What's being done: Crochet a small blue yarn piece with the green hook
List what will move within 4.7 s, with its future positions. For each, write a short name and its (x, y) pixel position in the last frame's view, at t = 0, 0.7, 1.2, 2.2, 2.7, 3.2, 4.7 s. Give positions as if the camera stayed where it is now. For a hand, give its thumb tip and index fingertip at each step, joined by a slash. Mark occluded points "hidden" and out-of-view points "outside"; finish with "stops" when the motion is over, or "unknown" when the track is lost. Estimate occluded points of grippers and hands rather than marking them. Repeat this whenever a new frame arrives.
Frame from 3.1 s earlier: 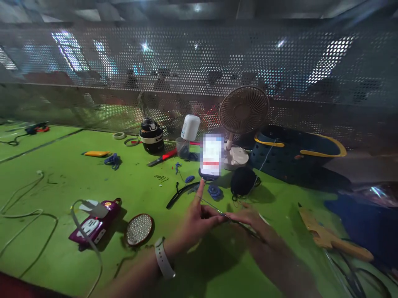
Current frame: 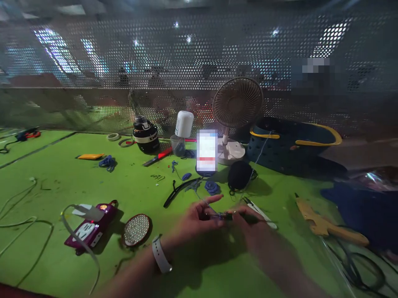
green crochet hook: hidden (254, 222) (249, 220) (252, 220) (252, 220) (259, 220) (261, 218)
small blue crocheted yarn piece: (221, 217) (229, 216) (231, 217) (230, 216) (230, 215) (230, 218) (225, 221)
left hand: (225, 226)/(224, 198) (224, 217)/(225, 200) (224, 219)/(220, 193) (222, 217)/(220, 193) (221, 216)/(219, 192) (224, 218)/(222, 195) (220, 220)/(225, 202)

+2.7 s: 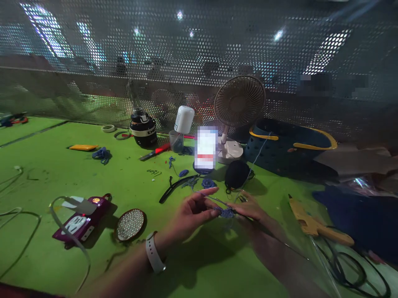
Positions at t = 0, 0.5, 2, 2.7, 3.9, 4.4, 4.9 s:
green crochet hook: (250, 219) (256, 219) (258, 217) (257, 220) (247, 225) (240, 209) (245, 213)
small blue crocheted yarn piece: (228, 214) (227, 216) (222, 219) (220, 218) (213, 215) (217, 212) (221, 211)
left hand: (218, 214)/(217, 190) (221, 216)/(220, 193) (217, 218)/(222, 201) (214, 218)/(221, 198) (206, 215)/(215, 195) (216, 217)/(219, 201) (220, 211)/(216, 190)
right hand: (238, 218)/(234, 213) (243, 220)/(239, 215) (244, 205)/(241, 214) (241, 211)/(232, 219) (235, 229)/(226, 222) (236, 198)/(228, 206) (239, 207)/(233, 207)

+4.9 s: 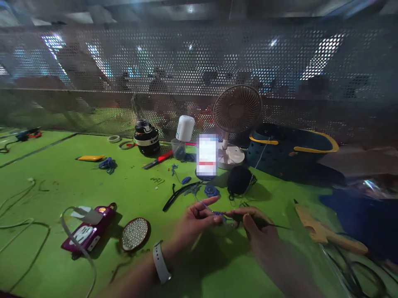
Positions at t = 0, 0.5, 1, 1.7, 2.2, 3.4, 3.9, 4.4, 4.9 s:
green crochet hook: (248, 219) (245, 229) (251, 228) (242, 227) (241, 231) (246, 217) (243, 225) (260, 228) (245, 218)
small blue crocheted yarn piece: (224, 219) (224, 219) (221, 222) (223, 218) (222, 220) (224, 217) (226, 222) (219, 228) (221, 220)
left hand: (222, 218)/(218, 197) (226, 221)/(220, 199) (210, 201)/(217, 201) (220, 217)/(202, 188) (221, 224)/(209, 195) (222, 221)/(217, 196) (226, 220)/(218, 196) (217, 229)/(222, 203) (224, 226)/(221, 198)
right hand: (241, 213)/(236, 214) (234, 232)/(223, 219) (236, 228)/(227, 221) (230, 237)/(221, 221) (231, 238)/(221, 226) (239, 211)/(235, 214) (230, 229)/(225, 221) (249, 234)/(241, 225) (239, 213)/(232, 216)

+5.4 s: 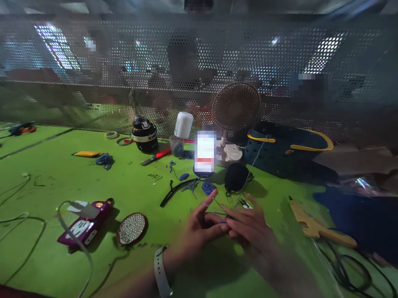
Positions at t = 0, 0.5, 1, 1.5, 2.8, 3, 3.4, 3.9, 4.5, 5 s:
green crochet hook: (243, 225) (254, 226) (252, 230) (282, 204) (285, 239) (280, 235) (273, 230) (268, 224) (264, 216) (265, 215)
small blue crocheted yarn piece: (225, 223) (234, 220) (227, 221) (263, 206) (247, 227) (243, 222) (237, 219) (234, 217) (228, 216) (227, 215)
left hand: (229, 228)/(218, 191) (213, 208)/(219, 200) (221, 221)/(216, 190) (192, 180)/(196, 192) (247, 218)/(238, 189) (242, 220)/(230, 186) (236, 223)/(226, 190) (228, 213)/(223, 191) (221, 211)/(220, 189) (220, 208)/(218, 187)
right hand: (232, 229)/(223, 222) (250, 228)/(243, 221) (241, 229)/(230, 222) (280, 200)/(274, 201) (257, 227)/(253, 226) (256, 226)/(250, 222) (250, 220)/(243, 219) (250, 218)/(245, 217) (256, 211)/(245, 213) (261, 209)/(248, 212)

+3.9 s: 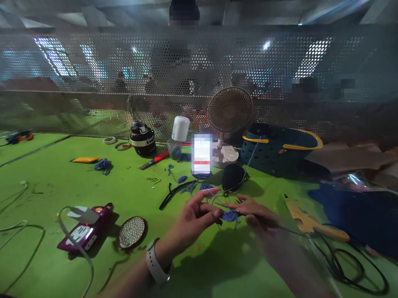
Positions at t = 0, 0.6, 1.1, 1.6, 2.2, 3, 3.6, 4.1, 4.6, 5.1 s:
green crochet hook: (260, 219) (257, 213) (258, 212) (259, 212) (261, 215) (253, 231) (248, 236) (247, 236) (245, 218) (255, 213)
small blue crocheted yarn piece: (229, 215) (224, 215) (223, 214) (222, 214) (220, 213) (221, 213) (219, 211) (223, 210) (221, 216) (219, 215)
left hand: (224, 212)/(219, 191) (217, 210)/(216, 189) (216, 207)/(214, 188) (216, 207)/(214, 188) (213, 205)/(212, 189) (218, 208)/(213, 190) (218, 206)/(209, 187) (219, 209)/(209, 185) (219, 218)/(218, 192) (214, 214)/(216, 191)
right hand: (244, 215)/(239, 214) (250, 208)/(240, 211) (254, 207)/(243, 210) (252, 204)/(244, 210) (249, 208)/(242, 211) (241, 227)/(229, 226) (232, 223)/(224, 229) (231, 226)/(224, 223) (230, 229)/(224, 221) (245, 208)/(239, 209)

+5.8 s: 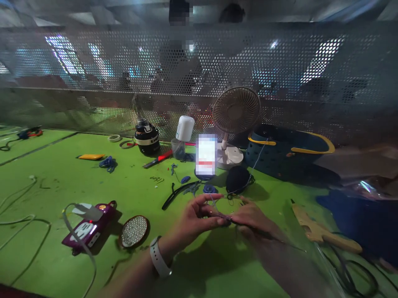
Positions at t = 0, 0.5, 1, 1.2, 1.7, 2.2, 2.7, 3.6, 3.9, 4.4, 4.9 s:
green crochet hook: (255, 230) (245, 227) (257, 227) (265, 224) (244, 215) (248, 226) (247, 214) (235, 200) (235, 200) (235, 200) (239, 209)
small blue crocheted yarn piece: (226, 221) (226, 215) (222, 219) (220, 218) (227, 217) (227, 222) (224, 222) (220, 215) (221, 212) (222, 213) (227, 220)
left hand: (228, 223)/(223, 198) (229, 216)/(218, 191) (221, 219)/(221, 194) (221, 218)/(222, 195) (227, 220)/(219, 189) (224, 226)/(225, 199) (228, 227)/(226, 198) (217, 207)/(218, 195) (216, 202)/(211, 193) (216, 203)/(212, 194) (219, 212)/(217, 200)
right hand: (239, 229)/(230, 222) (234, 224)/(227, 218) (245, 233)/(237, 223) (250, 227)/(243, 221) (242, 205)/(237, 211) (237, 234)/(234, 225) (245, 205)/(241, 212) (223, 218)/(225, 220) (227, 215)/(225, 219) (229, 215)/(222, 217) (230, 221)/(224, 219)

